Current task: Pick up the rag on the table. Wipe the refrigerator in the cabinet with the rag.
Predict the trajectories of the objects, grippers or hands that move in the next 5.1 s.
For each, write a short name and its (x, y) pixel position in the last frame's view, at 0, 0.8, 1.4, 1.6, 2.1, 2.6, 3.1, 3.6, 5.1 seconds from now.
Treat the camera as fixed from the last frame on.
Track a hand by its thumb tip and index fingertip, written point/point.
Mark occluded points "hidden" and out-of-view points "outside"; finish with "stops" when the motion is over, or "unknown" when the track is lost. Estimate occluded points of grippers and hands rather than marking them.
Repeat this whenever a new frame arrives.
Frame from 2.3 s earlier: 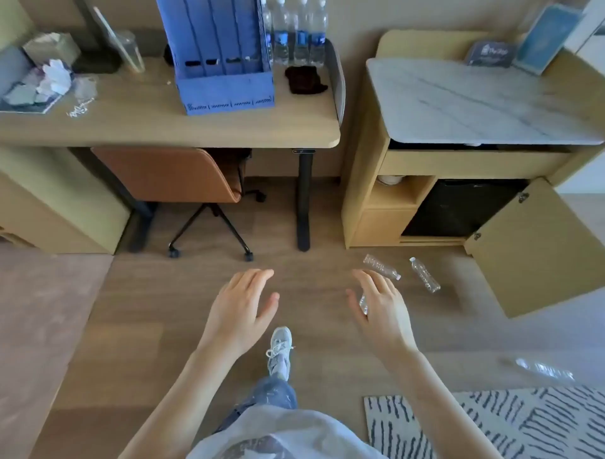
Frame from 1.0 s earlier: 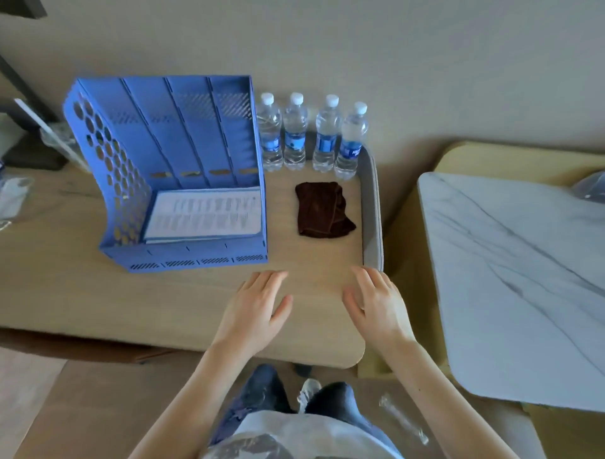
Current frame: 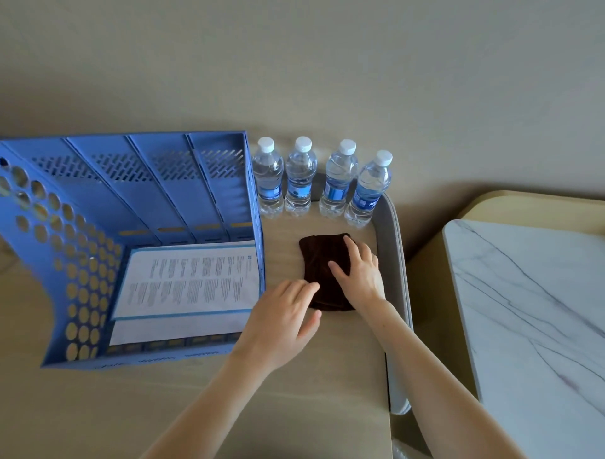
dark brown rag: (327, 270) (327, 278) (357, 333) (365, 386) outside outside outside hidden hidden
left hand: (317, 308)/(316, 287) (311, 297)/(308, 281) (306, 339)/(301, 315) (305, 379)/(298, 350) outside/(288, 443) outside outside unknown
right hand: (332, 261)/(348, 236) (324, 273)/(340, 250) (359, 314)/(372, 292) (369, 365)/(382, 343) outside/(384, 457) outside unknown

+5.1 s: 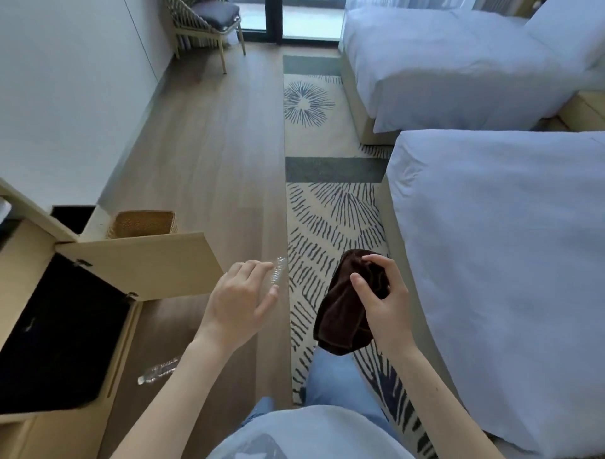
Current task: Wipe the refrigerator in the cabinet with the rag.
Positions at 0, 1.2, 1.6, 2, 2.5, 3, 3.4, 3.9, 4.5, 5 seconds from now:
dark brown rag: (348, 303) (202, 172) (172, 206) (107, 235) (3, 270) (84, 323) (101, 336) (77, 336) (64, 342) (54, 359)
left hand: (273, 286)/(270, 269) (170, 210)/(153, 222) (152, 259)/(137, 274) (65, 292)/(56, 305) outside (61, 350)/(54, 352) (73, 358)/(61, 357) (32, 365)/(14, 366) (30, 382)/(4, 385) (22, 387)/(0, 386)
right hand: (353, 275)/(359, 262) (183, 164)/(172, 152) (149, 202)/(134, 192) (84, 230)/(68, 219) outside (73, 321)/(63, 316) (91, 334)/(85, 329) (58, 335)/(57, 327) (49, 336)/(47, 319) (41, 367)/(36, 355)

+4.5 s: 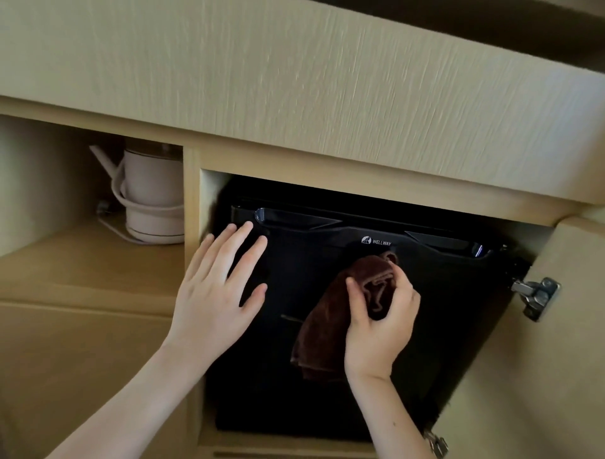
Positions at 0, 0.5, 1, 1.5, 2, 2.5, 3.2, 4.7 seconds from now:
dark brown rag: (340, 315) (302, 308) (303, 308) (291, 318) (284, 327) (320, 286) (335, 300) (382, 301)
left hand: (258, 278)/(258, 235) (252, 274)/(258, 233) (253, 270)/(259, 232) (254, 272)/(258, 232) (253, 270)/(257, 231) (252, 271)/(256, 232) (252, 271)/(253, 230) (338, 268)/(346, 219)
right hand: (354, 280)/(390, 264) (286, 290)/(311, 274) (286, 282)/(312, 277) (277, 295)/(297, 279) (270, 310)/(285, 292) (313, 246)/(333, 250) (332, 257)/(349, 259) (384, 261)/(398, 260)

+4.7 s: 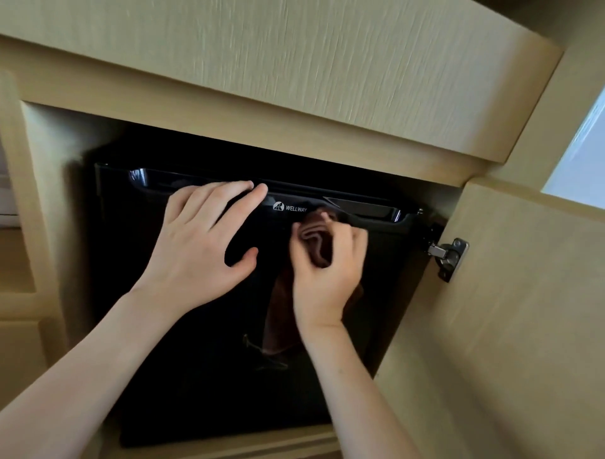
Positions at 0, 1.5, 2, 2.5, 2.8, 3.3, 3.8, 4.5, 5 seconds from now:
dark brown rag: (301, 274) hidden hidden (340, 302) (332, 335) (324, 312) (211, 346) (328, 338) (220, 349)
left hand: (250, 241)/(255, 182) (252, 241)/(255, 185) (251, 241)/(253, 184) (250, 242)/(251, 189) (232, 259)/(230, 215) (216, 290)/(221, 247) (169, 303)/(178, 261) stops

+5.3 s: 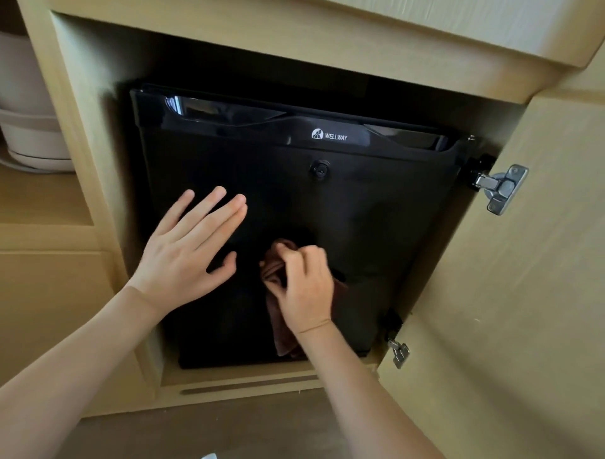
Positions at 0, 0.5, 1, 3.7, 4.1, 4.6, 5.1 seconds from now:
dark brown rag: (284, 293) (362, 271) (347, 310) (344, 292) (343, 311) (346, 304) (336, 266)
left hand: (230, 239)/(238, 199) (247, 239)/(257, 198) (249, 239)/(258, 198) (259, 237)/(273, 198) (258, 237)/(272, 197) (248, 230)/(259, 192) (248, 230)/(259, 193)
right hand: (268, 268)/(284, 245) (396, 220)/(407, 228) (405, 281)/(408, 292) (389, 251)/(397, 259) (393, 277)/(400, 286) (394, 273)/(401, 280) (366, 222)/(376, 228)

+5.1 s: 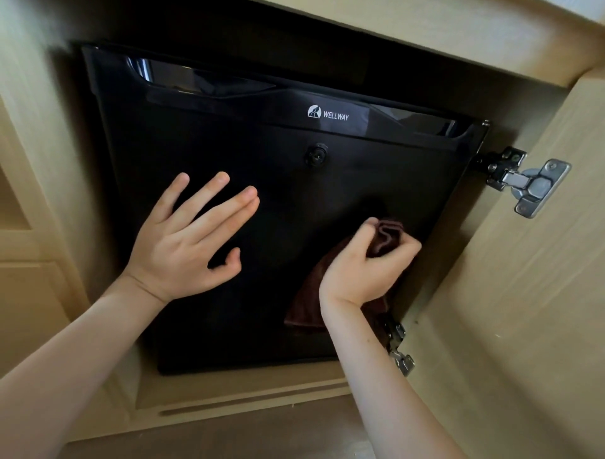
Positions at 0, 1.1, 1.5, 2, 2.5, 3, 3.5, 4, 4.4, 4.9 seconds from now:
dark brown rag: (338, 274) (323, 292) (289, 302) (288, 335) (278, 317) (282, 303) (287, 312) (266, 343) (235, 327) (186, 328)
left hand: (236, 232)/(249, 189) (207, 252)/(218, 185) (201, 254)/(217, 189) (202, 256)/(218, 188) (202, 255)/(218, 188) (202, 257)/(218, 190) (206, 253)/(222, 190) (205, 258)/(224, 195) stops
right hand: (375, 223)/(385, 230) (281, 278)/(297, 260) (245, 302)/(252, 272) (253, 347)/(249, 317) (256, 297)/(279, 278) (251, 276)/(267, 261) (247, 297)/(262, 277) (309, 314)/(326, 322) (274, 290)/(296, 298) (236, 294)/(256, 301)

